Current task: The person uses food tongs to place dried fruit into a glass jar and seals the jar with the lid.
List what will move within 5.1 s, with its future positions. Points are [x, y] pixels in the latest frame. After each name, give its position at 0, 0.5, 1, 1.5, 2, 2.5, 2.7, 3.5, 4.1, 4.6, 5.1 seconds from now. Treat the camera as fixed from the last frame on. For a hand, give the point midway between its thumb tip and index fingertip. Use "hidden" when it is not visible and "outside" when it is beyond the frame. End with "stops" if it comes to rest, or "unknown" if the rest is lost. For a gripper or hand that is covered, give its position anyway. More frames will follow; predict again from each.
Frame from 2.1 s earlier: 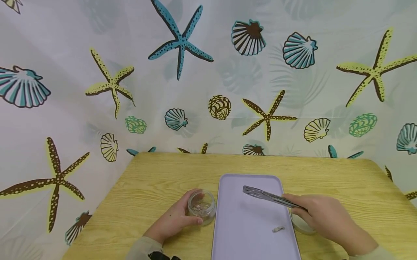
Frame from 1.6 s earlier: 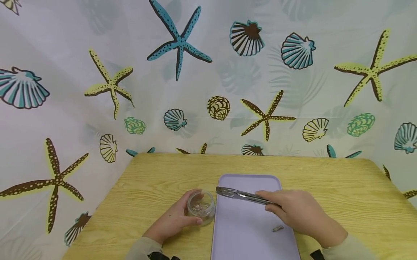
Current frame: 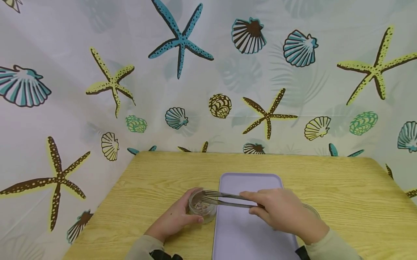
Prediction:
metal food tongs: [231, 199] [250, 198] [275, 202] [299, 212] [310, 226] [307, 220] [302, 217] [273, 202] [241, 197] [231, 195] [234, 194]
small dried fruit piece: [279, 227] [279, 227] [279, 227] [279, 227] [279, 227] [277, 218] [274, 216] [245, 200] [213, 194] [204, 193] hidden
right hand: [230, 197] [246, 197] [267, 200] [290, 207] [300, 219] [298, 215] [294, 212] [267, 199] [239, 194] [229, 191] [230, 192]

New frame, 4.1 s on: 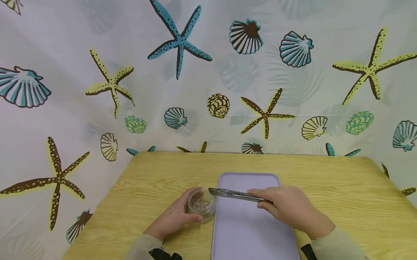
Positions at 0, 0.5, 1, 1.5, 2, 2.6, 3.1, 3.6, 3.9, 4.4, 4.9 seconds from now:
metal food tongs: [240, 195] [229, 190] [230, 190] [240, 190] [256, 185] [305, 191] [320, 201] [312, 213] [308, 212] stops
small dried fruit piece: [212, 193] [203, 192] hidden hidden hidden hidden hidden hidden hidden hidden hidden
right hand: [237, 193] [228, 190] [229, 191] [243, 187] [266, 182] [300, 185] [311, 192] [305, 199] [294, 199] [284, 209] [282, 211]

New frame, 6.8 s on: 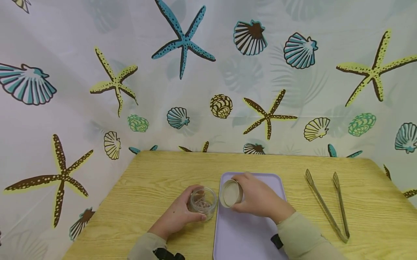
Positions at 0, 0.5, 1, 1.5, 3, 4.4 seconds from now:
small glass jar: [203, 203] [201, 201] [196, 205] stops
round beige jar lid: [231, 194] [220, 193] [206, 198] [204, 200] stops
right hand: [219, 187] [205, 186] [193, 189] [191, 192] stops

